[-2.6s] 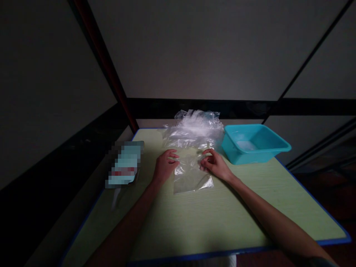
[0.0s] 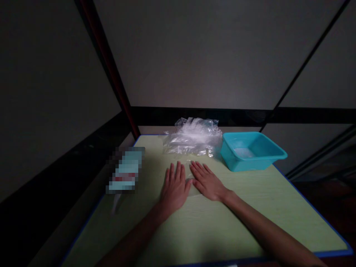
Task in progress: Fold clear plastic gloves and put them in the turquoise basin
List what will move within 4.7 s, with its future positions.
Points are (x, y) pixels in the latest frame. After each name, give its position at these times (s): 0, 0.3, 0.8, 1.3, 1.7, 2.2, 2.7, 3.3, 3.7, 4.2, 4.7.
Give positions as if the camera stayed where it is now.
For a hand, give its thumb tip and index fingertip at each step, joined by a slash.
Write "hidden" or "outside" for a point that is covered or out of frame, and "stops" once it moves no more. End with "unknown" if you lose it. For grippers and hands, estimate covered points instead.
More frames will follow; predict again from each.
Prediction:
left hand: (190, 181)/(184, 167) (194, 200)/(194, 177) (186, 222)/(190, 193) (174, 209)/(181, 193) (177, 204)/(184, 194) (180, 201)/(183, 193) (174, 196)/(182, 186) (177, 199)/(185, 181) (179, 201)/(189, 178) (177, 193)/(190, 183) (177, 194)/(192, 185)
right hand: (193, 181)/(190, 167) (202, 190)/(197, 170) (201, 215)/(195, 185) (212, 198)/(208, 198) (209, 194)/(211, 198) (208, 190)/(204, 191) (207, 190)/(206, 193) (207, 197)/(195, 184) (208, 195)/(192, 182) (207, 192)/(192, 187) (209, 191)/(193, 190)

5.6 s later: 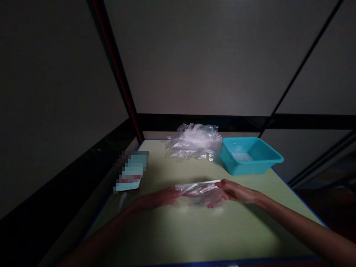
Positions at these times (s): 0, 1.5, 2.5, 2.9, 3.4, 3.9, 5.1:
clear plastic glove: (199, 194) (200, 208) (201, 207) (201, 206) (202, 206) (198, 202) (198, 202)
left hand: (180, 187)/(186, 193) (189, 189)/(200, 198) (178, 202)/(184, 209) (180, 187)/(180, 188) (182, 199)/(185, 185) (186, 188)/(189, 176) (191, 209)/(198, 188)
right hand: (215, 187)/(217, 202) (209, 178)/(207, 185) (208, 179)/(209, 177) (209, 179)/(209, 177) (210, 176)/(208, 175) (207, 185)/(199, 177) unknown

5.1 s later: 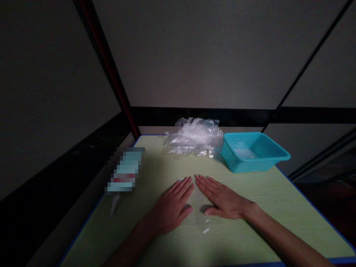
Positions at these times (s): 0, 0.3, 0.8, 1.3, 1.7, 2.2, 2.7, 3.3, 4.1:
clear plastic glove: (197, 202) (198, 203) (198, 203) (197, 202) (197, 201) (196, 194) stops
left hand: (190, 209)/(196, 187) (189, 210)/(199, 191) (194, 230)/(204, 204) (173, 185)/(178, 176) (174, 187)/(180, 175) (177, 188)/(180, 174) (185, 184)/(186, 170) (195, 190)/(194, 173) (200, 206)/(194, 173)

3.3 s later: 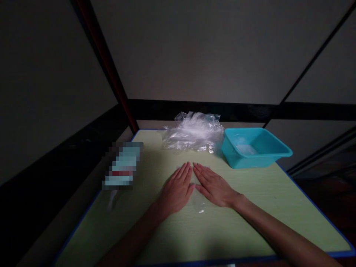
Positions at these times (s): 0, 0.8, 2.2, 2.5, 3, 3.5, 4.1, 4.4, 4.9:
clear plastic glove: (195, 188) (194, 188) (196, 186) (195, 193) (186, 201) (186, 201) (191, 191) stops
left hand: (194, 185)/(193, 169) (199, 201)/(193, 168) (178, 170)/(179, 158) (173, 165)/(175, 158) (164, 159)/(166, 159) (164, 160)/(167, 160) (166, 159)/(169, 159) (191, 178)/(190, 164) (204, 193)/(194, 171)
right hand: (196, 188)/(193, 169) (197, 189)/(193, 169) (214, 166)/(209, 161) (214, 173)/(215, 175) (212, 195)/(210, 189) (210, 215)/(196, 172) (213, 207)/(204, 164) (199, 184)/(195, 165) (199, 184)/(195, 168)

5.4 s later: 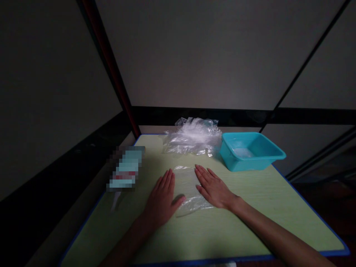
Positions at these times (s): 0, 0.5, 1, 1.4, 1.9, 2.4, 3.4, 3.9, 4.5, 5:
left hand: (183, 197)/(176, 175) (178, 197)/(181, 177) (170, 187)/(176, 173) (167, 184)/(178, 188) (170, 184)/(179, 192) (171, 184)/(180, 186) (171, 184)/(179, 184) (172, 184)/(179, 183) (171, 184)/(179, 186) (169, 183)/(175, 182)
right hand: (198, 187)/(195, 171) (200, 188)/(194, 170) (202, 187)/(195, 172) (215, 201)/(214, 201) (218, 210)/(217, 211) (219, 208)/(220, 210) (219, 211)/(222, 214) (218, 208)/(217, 209) (213, 201)/(207, 199) (213, 193)/(205, 190)

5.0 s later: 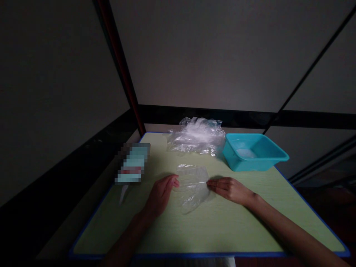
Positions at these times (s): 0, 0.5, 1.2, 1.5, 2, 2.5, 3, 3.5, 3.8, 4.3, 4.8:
clear plastic glove: (192, 188) (191, 182) (189, 175) (190, 175) (189, 174) (192, 173) stops
left hand: (173, 179)/(179, 179) (171, 177)/(175, 176) (172, 174)/(169, 170) (172, 173)/(169, 169) (170, 170)/(169, 166) (204, 182)/(202, 168) (208, 188)/(209, 173) (210, 194)/(212, 176) stops
right hand: (215, 191)/(207, 188) (212, 184)/(209, 185) (207, 171)/(205, 165) (208, 171)/(206, 164) (209, 170)/(206, 165) (211, 171)/(208, 165) (212, 169)/(210, 165) (214, 169)/(208, 165) (214, 171)/(206, 167) stops

